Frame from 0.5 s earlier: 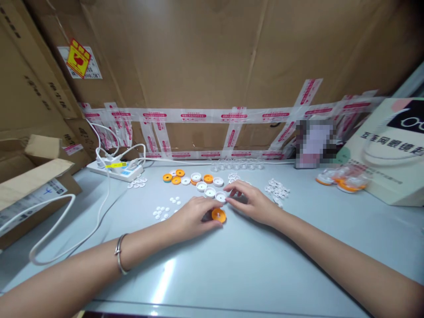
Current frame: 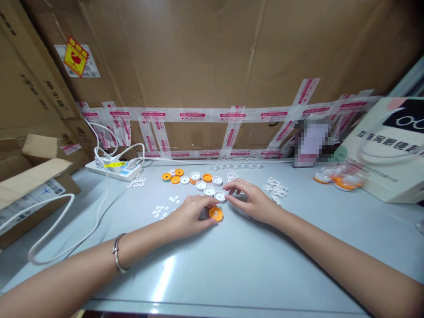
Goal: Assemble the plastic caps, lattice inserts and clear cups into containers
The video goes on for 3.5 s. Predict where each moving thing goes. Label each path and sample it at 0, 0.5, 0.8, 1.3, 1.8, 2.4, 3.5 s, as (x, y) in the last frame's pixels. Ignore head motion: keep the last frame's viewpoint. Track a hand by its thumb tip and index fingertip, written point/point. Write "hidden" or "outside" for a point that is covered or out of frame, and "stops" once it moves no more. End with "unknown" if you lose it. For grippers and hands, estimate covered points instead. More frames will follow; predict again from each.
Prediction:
small white plastic ring: hidden hidden hidden hidden (187, 191) hidden (210, 206)
left hand: (217, 222)/(221, 207) (168, 186)/(170, 187) (131, 188)/(134, 190) (136, 204)/(137, 206) (183, 195)/(185, 197) (210, 205)/(212, 207) (206, 206)/(212, 209)
right hand: (227, 197)/(223, 192) (228, 198)/(223, 197) (228, 199)/(223, 199) (228, 198)/(224, 198) (219, 220)/(218, 208) (212, 215)/(208, 207) (213, 216)/(208, 200)

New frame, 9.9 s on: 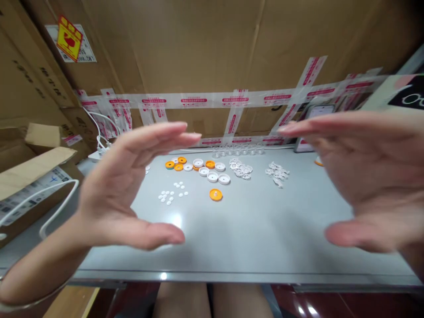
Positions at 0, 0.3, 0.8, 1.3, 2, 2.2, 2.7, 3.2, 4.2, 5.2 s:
tiny white plastic disc: hidden hidden hidden hidden hidden hidden hidden (176, 182) (212, 190) (213, 193)
left hand: (179, 248)/(172, 126) (190, 211)/(196, 168) (188, 205)/(193, 170) (182, 185)/(186, 163) (177, 180)/(179, 183) (175, 178)/(179, 182) (177, 181)/(177, 185) (176, 180)/(176, 185) (211, 190)/(210, 194) (180, 183)/(183, 185)
right hand: (321, 225)/(321, 119) (252, 205)/(245, 164) (243, 206)/(233, 176) (233, 195)/(225, 170) (230, 189)/(223, 176) (231, 190)/(224, 178) (231, 188)/(221, 180) (218, 196)/(211, 189) (213, 203)/(213, 189) (214, 202)/(213, 193)

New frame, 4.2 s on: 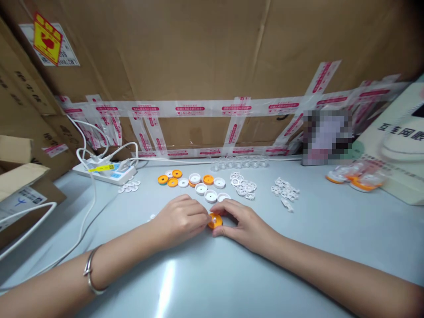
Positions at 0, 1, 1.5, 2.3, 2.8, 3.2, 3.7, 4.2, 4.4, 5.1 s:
white plastic cap: (223, 197) (223, 197) (223, 197) (223, 197) (223, 197) (223, 197) (223, 197) (223, 197) (225, 199) (213, 210)
tiny white plastic disc: hidden hidden (178, 210) (198, 215) (212, 219) (213, 219) (212, 219) hidden hidden hidden
left hand: (209, 219)/(208, 223) (172, 208)/(177, 209) (174, 209)/(178, 212) (213, 230)/(215, 228) (208, 227)/(215, 222) (208, 226)/(216, 224) (208, 226)/(216, 224) (205, 219)/(210, 217) (204, 219)/(210, 216) (214, 217)/(216, 198)
right hand: (212, 234)/(211, 215) (213, 234)/(212, 221) (214, 227)/(213, 216) (222, 233)/(213, 231) (225, 218)/(218, 221) (225, 220)/(217, 223) (226, 221)/(216, 224) (228, 205)/(226, 190) (227, 204)/(226, 193) (220, 229)/(225, 204)

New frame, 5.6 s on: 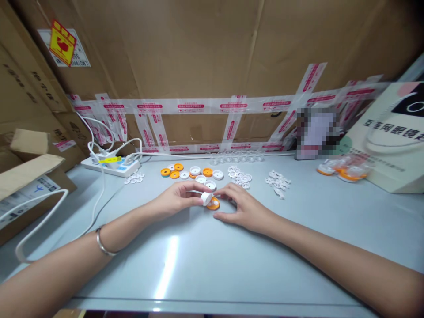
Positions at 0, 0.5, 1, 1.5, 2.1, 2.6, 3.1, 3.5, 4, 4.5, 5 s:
orange plastic cap: (213, 204) (213, 203) (213, 204) (211, 205) hidden hidden hidden (214, 209) (216, 202) (217, 195) (220, 194)
white plastic cap: (207, 198) (207, 196) (210, 198) (212, 201) (213, 203) (213, 204) (215, 203) (214, 203) (213, 203) (214, 191) (215, 194)
left hand: (208, 202)/(213, 193) (208, 201)/(214, 191) (208, 203)/(215, 193) (210, 205)/(223, 197) (210, 205)/(223, 202) (212, 208)/(221, 203) (215, 212)/(221, 209) (213, 209)/(218, 206) (213, 209)/(214, 207) (211, 200)/(212, 193) (215, 204)/(216, 184)
right hand: (216, 215)/(212, 198) (214, 209)/(210, 199) (214, 209)/(211, 200) (214, 210)/(210, 201) (216, 210)/(213, 202) (216, 212)/(210, 201) (219, 212)/(211, 199) (223, 193)/(219, 188) (223, 193)/(220, 189) (222, 194)/(213, 195) (225, 194)/(219, 193)

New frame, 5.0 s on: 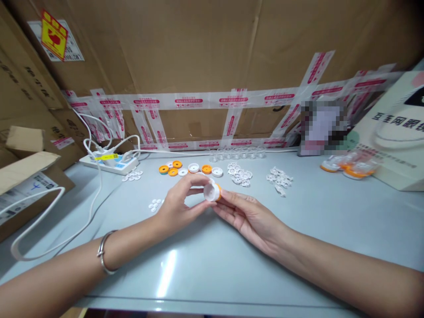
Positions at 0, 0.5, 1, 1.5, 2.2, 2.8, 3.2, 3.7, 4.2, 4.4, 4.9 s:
orange plastic cap: (217, 192) (216, 195) (215, 200) (214, 197) (218, 197) (218, 198) (218, 198) (219, 196) (219, 197) (218, 198) (221, 200)
white plastic cap: (211, 192) (210, 198) (209, 198) (209, 200) (212, 196) (212, 197) stops
left hand: (212, 202)/(213, 182) (214, 208)/(215, 189) (216, 211)/(212, 192) (209, 207)/(214, 197) (213, 203)/(217, 189) (215, 204)/(217, 189) (213, 207)/(217, 192) stops
right hand: (222, 192)/(216, 191) (218, 196)/(213, 198) (218, 195)/(209, 198) (216, 197)/(209, 201) (220, 193)/(215, 192) (219, 193)/(213, 194) (220, 195)/(213, 197) (222, 192)/(214, 193) (221, 195)/(214, 198) (220, 196)/(215, 199) (221, 193)/(214, 194)

